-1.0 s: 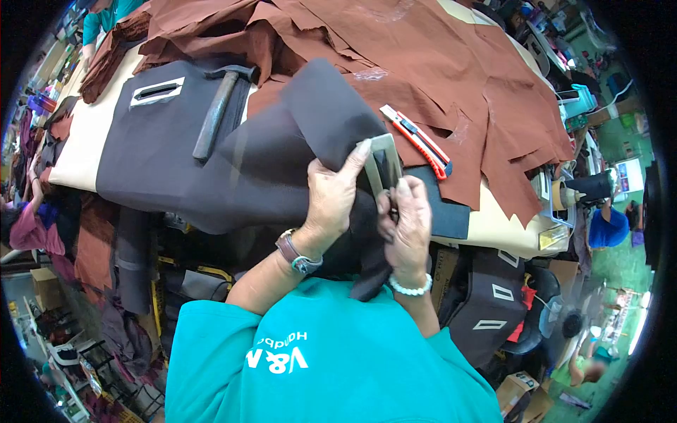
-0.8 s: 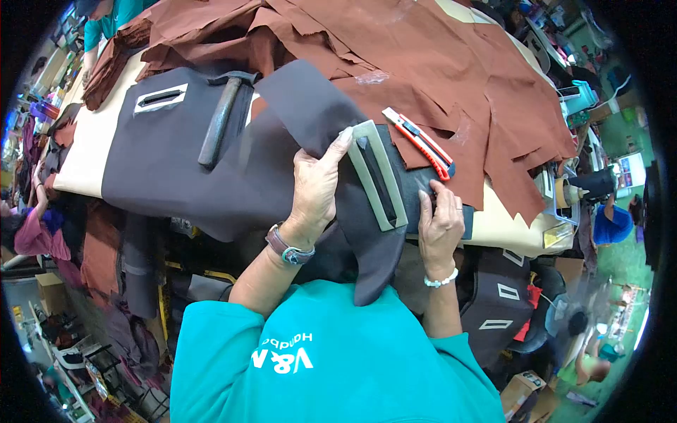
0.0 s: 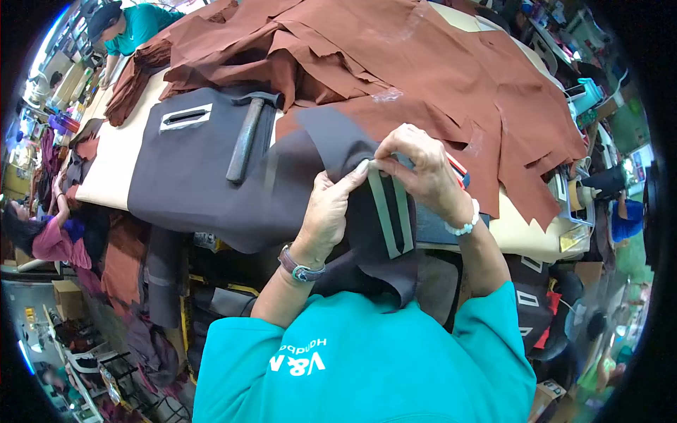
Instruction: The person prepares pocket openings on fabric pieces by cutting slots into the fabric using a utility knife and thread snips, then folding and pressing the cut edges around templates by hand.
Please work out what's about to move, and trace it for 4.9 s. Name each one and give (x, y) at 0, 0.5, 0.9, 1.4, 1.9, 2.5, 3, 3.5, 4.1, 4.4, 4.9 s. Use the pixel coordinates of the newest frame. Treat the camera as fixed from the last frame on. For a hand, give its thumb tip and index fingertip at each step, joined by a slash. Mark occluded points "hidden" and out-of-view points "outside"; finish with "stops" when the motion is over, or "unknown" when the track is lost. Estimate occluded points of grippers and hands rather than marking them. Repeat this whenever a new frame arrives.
dark fabric piece with white-framed pocket slot: (344, 196) (344, 198) (335, 203) (341, 226) (342, 221) (338, 220) (324, 215) (317, 217) (206, 135) (286, 82) (347, 149)
left hand: (362, 166)/(368, 159) (335, 139)/(344, 132) (285, 154)/(285, 145) (371, 205)/(375, 197) (356, 200)/(363, 192) (347, 200)/(346, 191) (320, 189)/(315, 172) (309, 188)/(306, 162) (302, 112)/(272, 72) (337, 118)/(358, 104) (376, 196)/(368, 174)
right hand: (379, 164)/(386, 159) (373, 172)/(381, 143) (395, 201)/(397, 166) (392, 209)/(387, 183) (403, 221)/(402, 204) (362, 190)/(371, 156) (332, 183)/(337, 147) (325, 185)/(330, 144) outside (471, 54)/(481, 42) (428, 165)/(425, 155)

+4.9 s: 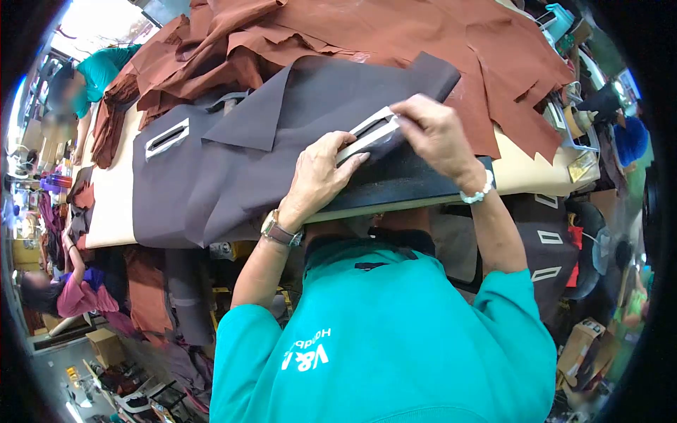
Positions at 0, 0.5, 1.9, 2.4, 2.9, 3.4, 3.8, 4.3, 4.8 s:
dark fabric piece with white-framed pocket slot: (323, 122) (324, 119) (310, 127) (296, 133) (293, 138) (281, 133) (269, 131) (204, 230) (173, 350)
left hand: (365, 161)/(352, 141) (358, 151)/(349, 144) (314, 183)/(310, 177) (305, 191)/(299, 186) (306, 191)/(298, 186) (262, 176)/(255, 171) (262, 182)/(251, 175) (151, 297)/(149, 293) (105, 354)/(96, 345)
right hand: (409, 115)/(403, 106) (389, 140)/(385, 132) (342, 158)/(334, 113) (325, 165)/(314, 123) (339, 193)/(317, 131) (303, 139)/(287, 118) (289, 167)/(268, 145) (259, 191)/(256, 185) (208, 341)/(193, 333)

